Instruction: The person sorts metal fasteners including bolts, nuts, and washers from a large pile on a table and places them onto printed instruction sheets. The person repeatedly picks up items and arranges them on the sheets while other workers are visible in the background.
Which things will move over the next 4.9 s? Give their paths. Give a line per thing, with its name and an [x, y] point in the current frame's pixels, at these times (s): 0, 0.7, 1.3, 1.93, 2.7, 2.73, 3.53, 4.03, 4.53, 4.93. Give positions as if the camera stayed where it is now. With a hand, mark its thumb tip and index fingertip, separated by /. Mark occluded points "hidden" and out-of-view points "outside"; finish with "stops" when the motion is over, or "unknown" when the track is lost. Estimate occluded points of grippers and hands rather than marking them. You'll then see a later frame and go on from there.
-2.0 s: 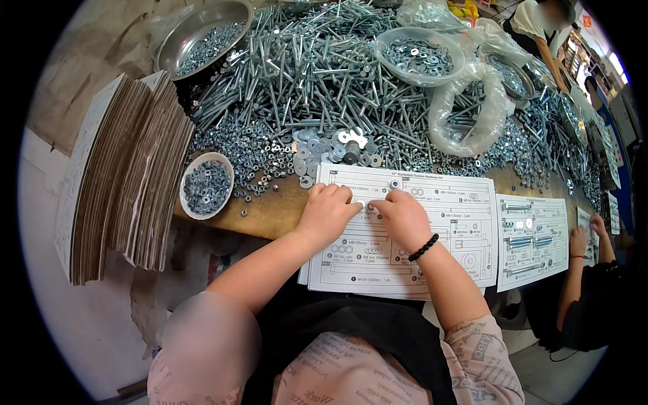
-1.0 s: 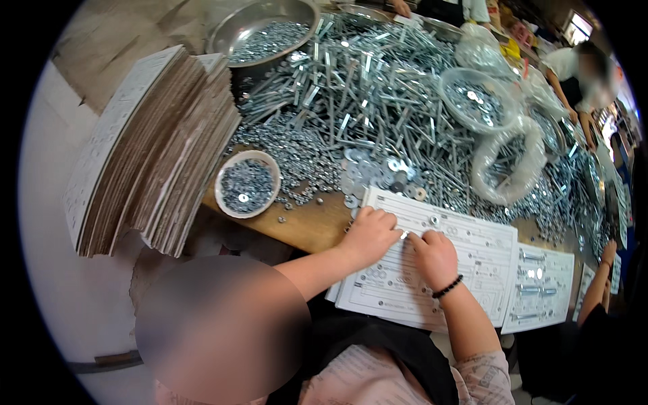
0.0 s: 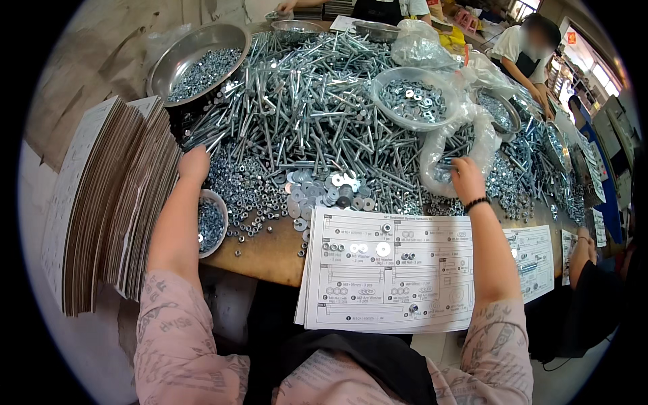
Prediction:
extra-long steel bolt: hidden [360, 287] [358, 305] stops
thick steel bolt: hidden hidden hidden [367, 219] [355, 226] stops
long steel bolt: hidden hidden hidden hidden hidden hidden hidden [389, 159] [428, 253] [406, 253]
long steel bolt: hidden hidden hidden hidden hidden hidden hidden [322, 119] [340, 244] [371, 270]
left hand: [205, 153]/[202, 156] [337, 293]/[337, 284] [328, 312]/[331, 303] [333, 306]/[335, 293] [323, 222]/[324, 214] [323, 223]/[323, 214] [338, 133]/[347, 129] [320, 99]/[316, 95] [343, 234]/[347, 231] [357, 280]/[365, 274]
right hand: [455, 171]/[453, 164] [446, 153]/[447, 155] [472, 167]/[471, 170] [384, 218]/[381, 213] [381, 222]/[380, 221] [380, 222]/[381, 221] [366, 152]/[364, 143] [411, 146]/[405, 144] [423, 230]/[415, 231] [401, 251]/[397, 241]

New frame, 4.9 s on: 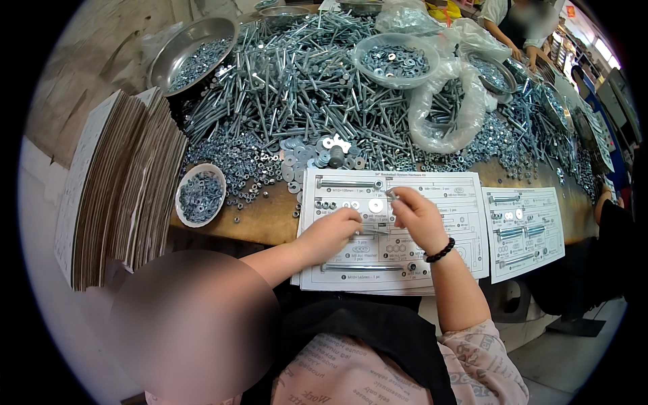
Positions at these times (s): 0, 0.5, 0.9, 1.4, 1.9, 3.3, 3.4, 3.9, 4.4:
long steel bolt: [393, 200] [340, 246] [353, 237] stops
long steel bolt: [362, 225] [343, 229] [353, 231] stops
long steel bolt: hidden hidden hidden hidden [291, 110] [428, 236] [425, 238] [414, 239] [412, 235]
long steel bolt: hidden hidden hidden hidden [341, 116] [450, 203] [448, 214] [422, 231] [416, 229]
left hand: [353, 239]/[361, 233] [327, 246]/[329, 232] [339, 242]/[342, 227] [338, 235]/[338, 217] [294, 115]/[287, 105] [420, 239]/[428, 227] [415, 241]/[421, 230] [395, 241]/[400, 227] [397, 241]/[400, 227]
right hand: [392, 205]/[389, 196] [362, 234]/[360, 227] [369, 236]/[373, 218] [374, 237]/[376, 223] [356, 131]/[347, 117] [449, 216]/[450, 204] [446, 222]/[447, 212] [443, 227]/[442, 218] [429, 240]/[430, 225]

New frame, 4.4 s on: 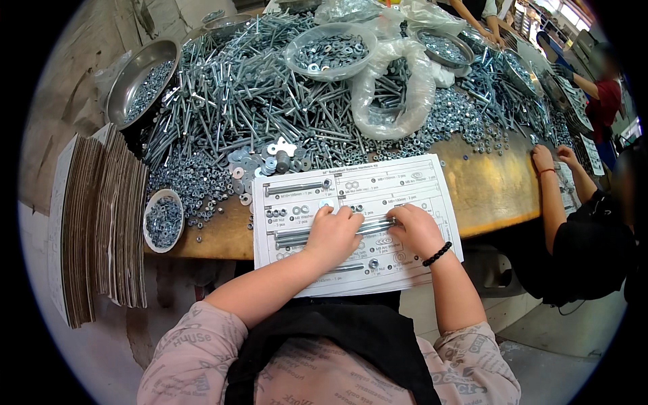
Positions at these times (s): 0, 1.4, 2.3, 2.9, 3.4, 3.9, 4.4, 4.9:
short steel bolt: hidden hidden [357, 171] [412, 208] stops
left hand: [358, 238]/[359, 222] [331, 151]/[334, 147] [356, 174]/[354, 171] [405, 210]/[402, 208] [403, 212]/[400, 207] [266, 205]/[263, 200] [238, 231]/[236, 226] [244, 234]/[242, 225]
right hand: [392, 232]/[390, 215] [383, 153]/[386, 151] [384, 149]/[383, 148] [426, 208]/[427, 206] [423, 212]/[424, 203] [364, 186]/[365, 176] [333, 188]/[334, 178] [341, 65]/[339, 62]

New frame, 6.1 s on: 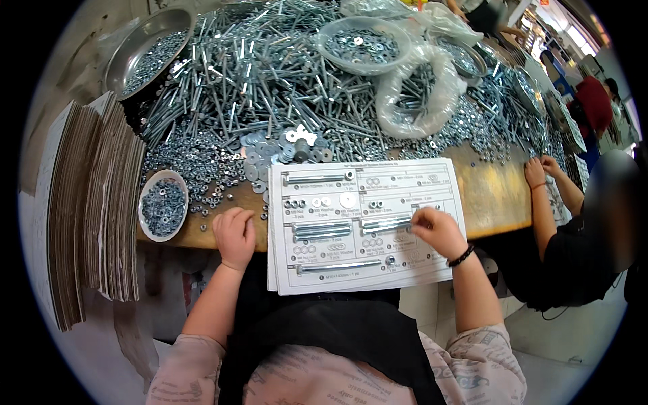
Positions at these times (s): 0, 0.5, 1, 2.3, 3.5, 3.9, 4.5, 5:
printed instruction sheet: [367, 225] [367, 225] [369, 223] [467, 227] [499, 215] [504, 212] stops
stack of printed instruction sheets: hidden hidden hidden [368, 211] [380, 221] [371, 221] [360, 223] [360, 221]
medium flat washer: [413, 225] [410, 253] [410, 253] [410, 253] hidden hidden hidden hidden
left hand: [250, 220]/[250, 214] [257, 227]/[257, 216] [269, 231]/[270, 214] [423, 230]/[419, 214] [277, 218]/[274, 194] [282, 217]/[268, 193] [283, 222]/[271, 198] [284, 224]/[275, 201]
right hand: [413, 228]/[414, 222] [428, 245]/[431, 236] [466, 241]/[468, 233] [486, 266]/[483, 253] [522, 244]/[522, 240] [456, 213]/[463, 200] [363, 165]/[363, 154] [335, 162]/[337, 161]

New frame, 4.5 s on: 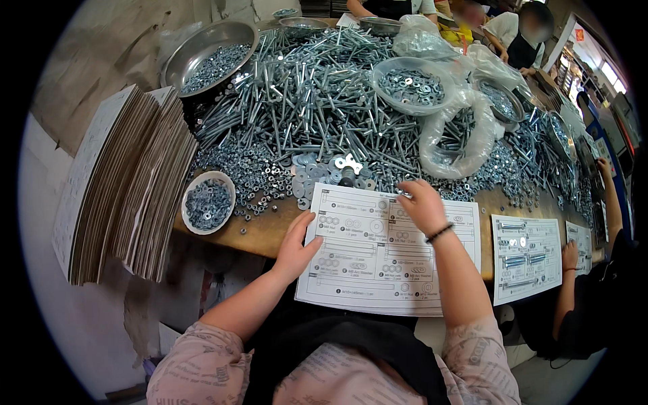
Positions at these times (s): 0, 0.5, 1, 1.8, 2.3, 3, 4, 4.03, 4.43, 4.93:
large flat washer: hidden [372, 190] [377, 226] stops
pair of hex nuts: hidden hidden hidden hidden [274, 214] [277, 213] [402, 231] stops
three hex nuts: hidden hidden hidden hidden [263, 218] [265, 218] [280, 216] [286, 215] [335, 221] [330, 221]
left hand: [318, 240]/[311, 216] [320, 242]/[315, 219] [318, 241]/[314, 219] [284, 236]/[269, 209] [273, 228]/[265, 213] [268, 220]/[261, 206] [277, 222]/[275, 213] [285, 222]/[283, 213] [332, 226]/[334, 218] [327, 224]/[328, 213]
right hand: [400, 198]/[401, 188] [375, 192]/[376, 191] [384, 236]/[381, 230] [292, 212]/[292, 208] [285, 217]/[280, 211] [284, 219]/[283, 211] [405, 238]/[404, 231] [405, 238]/[403, 230] [406, 240]/[409, 230] [412, 239]/[413, 230]

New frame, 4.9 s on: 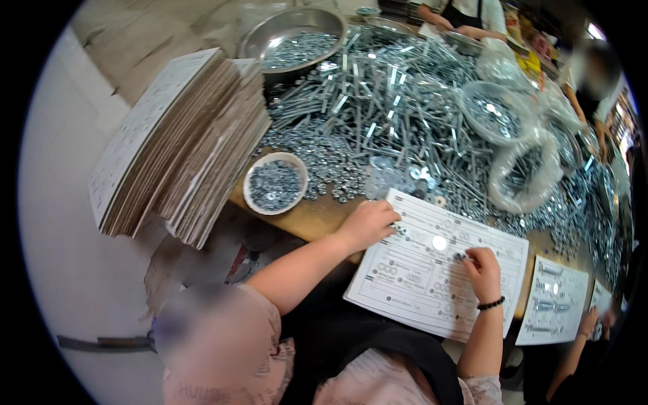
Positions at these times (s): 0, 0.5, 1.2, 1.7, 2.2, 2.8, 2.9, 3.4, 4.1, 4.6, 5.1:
pair of small washers: hidden hidden hidden [288, 172] [284, 170] [343, 199] [359, 207] [418, 236] stops
left hand: [392, 231]/[396, 220] [289, 185]/[289, 179] [293, 176]/[291, 173] [289, 174]/[286, 168] [282, 171]/[281, 164] [416, 241]/[424, 238] [417, 236]/[423, 232] [407, 239]/[414, 236] [372, 208]/[376, 202] [304, 141]/[300, 139] [305, 127]/[297, 128]
right hand: [466, 263]/[469, 254] [466, 260]/[468, 252] [460, 258]/[463, 250] [438, 252]/[440, 244] [450, 249]/[452, 241] [440, 244]/[440, 236] [440, 244]/[439, 237] [432, 250]/[426, 244] [447, 244]/[442, 234] [473, 245]/[472, 236] [494, 229]/[493, 222]

